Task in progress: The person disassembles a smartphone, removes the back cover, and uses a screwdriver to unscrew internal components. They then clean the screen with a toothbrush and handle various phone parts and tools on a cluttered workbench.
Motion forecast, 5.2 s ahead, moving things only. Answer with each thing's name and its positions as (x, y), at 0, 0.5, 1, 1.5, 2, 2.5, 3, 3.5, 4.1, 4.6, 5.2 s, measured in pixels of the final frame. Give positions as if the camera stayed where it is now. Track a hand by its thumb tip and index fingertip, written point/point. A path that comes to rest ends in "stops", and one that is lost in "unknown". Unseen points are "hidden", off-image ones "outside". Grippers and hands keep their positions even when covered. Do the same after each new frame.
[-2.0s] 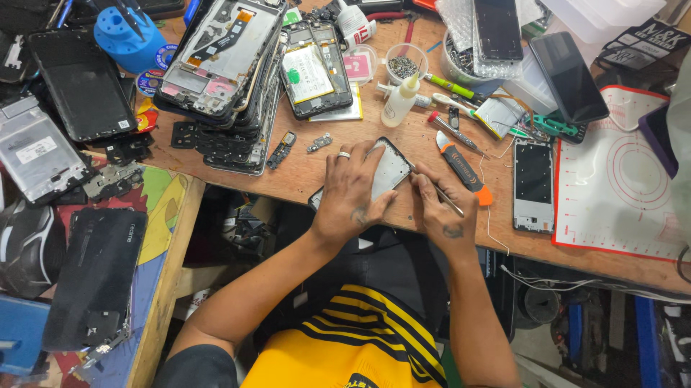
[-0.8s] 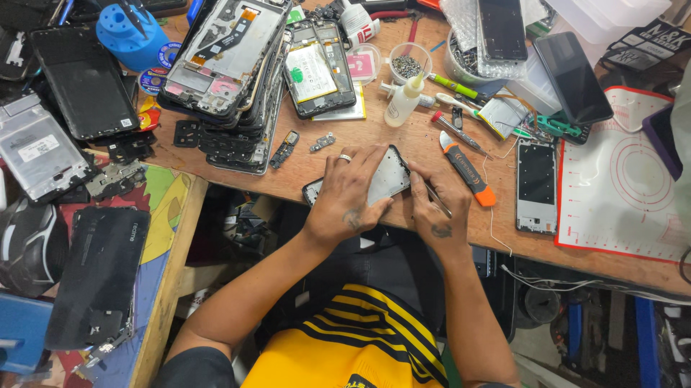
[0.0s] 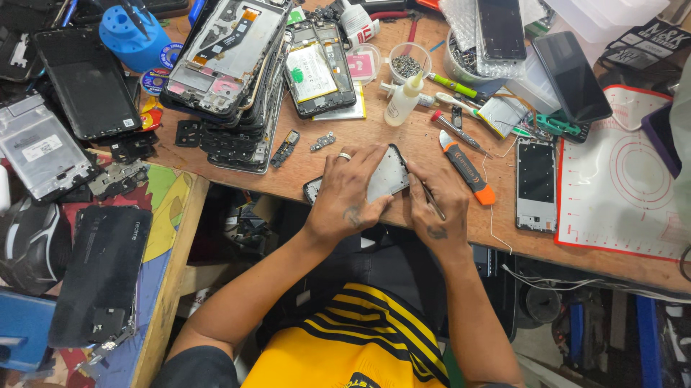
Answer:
phone frame with grey inner plate and black rim: (373, 179) (370, 181) (368, 181) (362, 183) (364, 174) (374, 175) (377, 169) (384, 178) stops
thin metal pry tool: (431, 197) (427, 200) (441, 181) (447, 211) (459, 192) (446, 236) (448, 221) (448, 242) (431, 206) (443, 238) (431, 204)
left hand: (388, 204)/(382, 146) (386, 204)/(383, 145) (381, 209)/(390, 150) (406, 202)/(394, 162) (403, 200)/(400, 161) (392, 186)/(376, 153) (396, 191)/(385, 153) (397, 202)/(395, 167) (396, 200)/(396, 166) (397, 200)/(396, 148) (403, 207)/(379, 118)
right hand: (413, 179)/(411, 162) (409, 179)/(408, 161) (420, 169)/(417, 157) (430, 192)/(430, 180) (442, 185)/(436, 177) (432, 218)/(432, 205) (429, 204)/(429, 191) (431, 220)/(432, 208) (417, 191)/(418, 179) (428, 218)/(429, 205) (417, 188)/(418, 175)

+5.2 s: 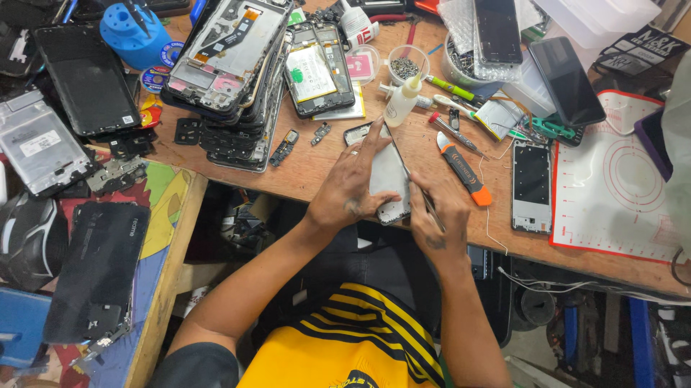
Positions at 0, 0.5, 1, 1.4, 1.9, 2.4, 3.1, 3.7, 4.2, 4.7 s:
phone frame with grey inner plate and black rim: (381, 172) (380, 172) (381, 172) (386, 178) (386, 182) (384, 183) (386, 188) (380, 188) (376, 184) (365, 185)
thin metal pry tool: (428, 202) (422, 191) (429, 197) (427, 221) (418, 168) (419, 176) (442, 172) (442, 186) (422, 189) (426, 180)
left hand: (400, 204)/(376, 116) (397, 204)/(376, 119) (397, 198)/(381, 127) (399, 179)/(380, 132) (393, 186)/(383, 137) (393, 187)/(380, 128) (389, 171)/(384, 128) (371, 172)/(361, 173) (367, 173)/(350, 138) (361, 150)/(351, 127)
right hand: (413, 186)/(415, 173) (406, 171)/(406, 161) (414, 182)/(415, 169) (413, 202)/(415, 190) (403, 152)/(404, 142) (404, 157)/(406, 147) (415, 159)/(408, 155) (425, 176)/(415, 172) (397, 192)/(404, 178) (415, 176)/(406, 159)

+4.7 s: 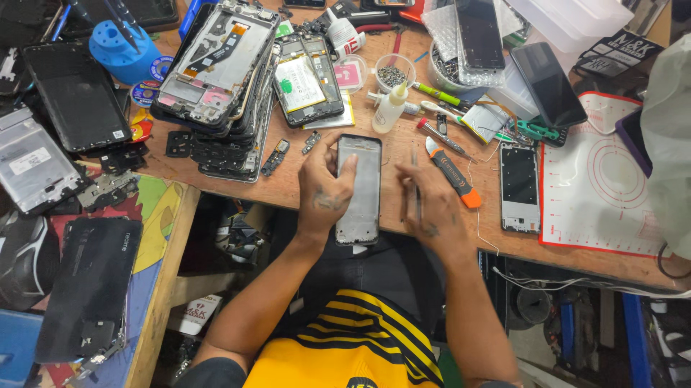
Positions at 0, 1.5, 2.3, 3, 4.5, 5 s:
phone frame with grey inner plate and black rim: (358, 190) (353, 162) (351, 162) (348, 158) (356, 157) (356, 156)
thin metal pry tool: (416, 183) (423, 153) stops
green and white toothbrush: (452, 116) (406, 172) (450, 203) (427, 208) (411, 224) (422, 215)
left hand: (354, 155)/(343, 133) (344, 139)/(323, 122) (341, 139)/(322, 124) (338, 136)/(318, 121) (349, 135)/(326, 116) (349, 135)/(326, 115)
right hand: (407, 179)/(398, 163) (393, 166)/(387, 151) (444, 208)/(435, 188) (416, 208)/(407, 190) (410, 229)/(400, 215) (417, 216)/(411, 206)

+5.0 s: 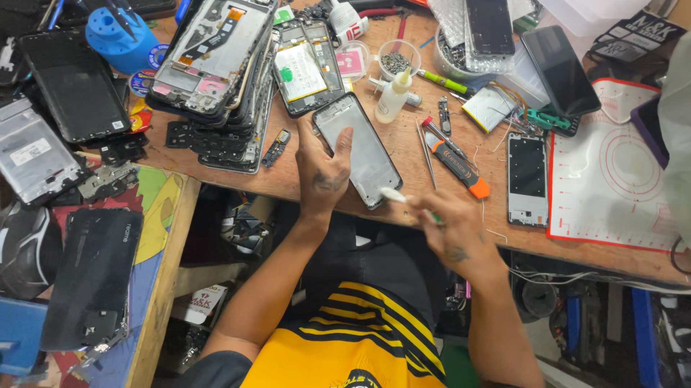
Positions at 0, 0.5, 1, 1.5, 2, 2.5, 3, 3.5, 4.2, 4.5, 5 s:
phone frame with grey inner plate and black rim: (357, 151) (359, 156) (366, 170) (367, 172) (368, 174) (380, 194) (367, 178) (377, 202) (348, 187) (333, 169) (330, 159)
green and white toothbrush: (425, 211) (410, 180) (430, 144) (414, 177) (413, 174) (413, 146) (440, 179) (435, 169) (425, 170) (432, 166) (421, 191)
left hand: (351, 129)/(327, 108) (349, 132)/(328, 104) (359, 141)/(344, 110) (357, 143)/(348, 114) (352, 140)/(343, 112) (365, 160)/(356, 127) (355, 143)/(345, 112) (372, 147)/(380, 111) (373, 188)/(377, 157) (354, 184)/(369, 161) (347, 171)/(362, 159)
right hand: (421, 213)/(414, 202) (403, 180)/(397, 166) (421, 144)/(420, 128) (409, 173)/(408, 159) (395, 179)/(397, 178) (394, 157)/(396, 158) (420, 184)/(422, 182) (415, 158)/(412, 159) (406, 157)/(404, 173) (410, 156)/(420, 169) (408, 185)/(414, 190)

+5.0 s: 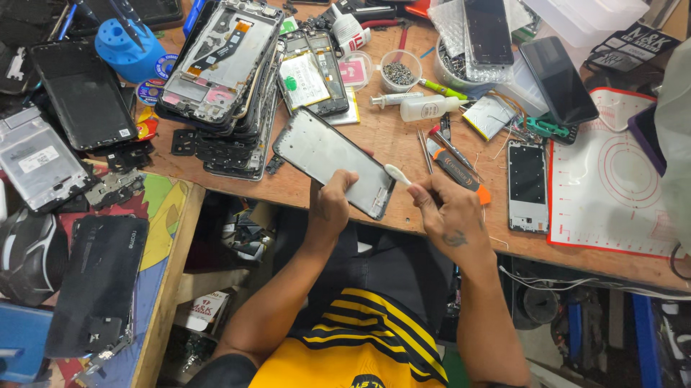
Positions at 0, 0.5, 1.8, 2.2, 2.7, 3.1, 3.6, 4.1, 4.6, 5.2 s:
phone frame with grey inner plate and black rim: (334, 163) (377, 199) (350, 163) (354, 162) (359, 160) (372, 172) (560, 172) (545, 183) (545, 196) (537, 191)
green and white toothbrush: (423, 194) (432, 155) (424, 164) stops
clear squeeze bottle with yellow nozzle: (429, 108) (429, 108) (434, 38) (426, 39) (432, 36) stops
left hand: (350, 175)/(365, 162) (377, 217)/(386, 213) (370, 178)/(374, 165) (372, 172)/(370, 167) (368, 173)/(369, 167) (340, 137)/(347, 146) (332, 145)/(336, 141) (339, 149)/(343, 145) stops
right hand: (410, 188)/(416, 193) (420, 155)/(426, 153) (452, 34)/(464, 20) (446, 21)/(432, 16) (373, 200)/(385, 135) (366, 224)/(395, 154) (520, 202)/(580, 182) (518, 208)/(576, 191) (521, 224)/(579, 207) (510, 218)/(566, 200)

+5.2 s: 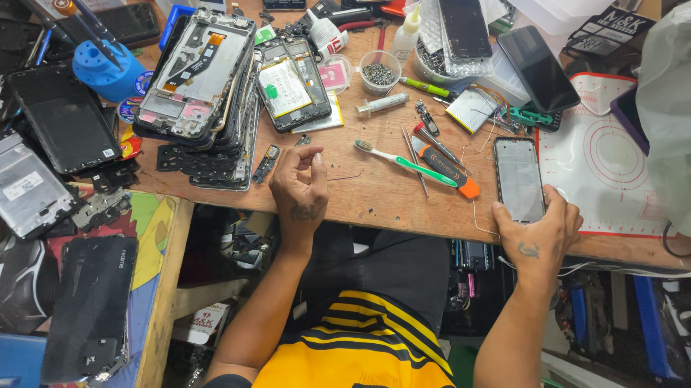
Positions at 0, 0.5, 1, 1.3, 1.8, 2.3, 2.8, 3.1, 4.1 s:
phone chassis with white battery and green sticker: (286, 87) (286, 87) (286, 87) (286, 87) (286, 87) (286, 87) (286, 87) (283, 83) (359, 178)
left hand: (317, 155)/(319, 150) (314, 155)/(318, 151) (325, 160)/(322, 155) (222, 152)/(207, 149) (216, 121)/(135, 92) (212, 118)/(141, 91) (141, 150)/(79, 137) (202, 200)/(182, 194) (347, 191)/(324, 154)
right hand: (495, 209)/(548, 187) (497, 216)/(548, 197) (499, 204)/(553, 182) (436, 182)/(473, 151) (388, 184)/(408, 149) (348, 161)/(362, 128) (263, 125)/(298, 65) (271, 116)/(306, 51) (348, 215)/(387, 166)

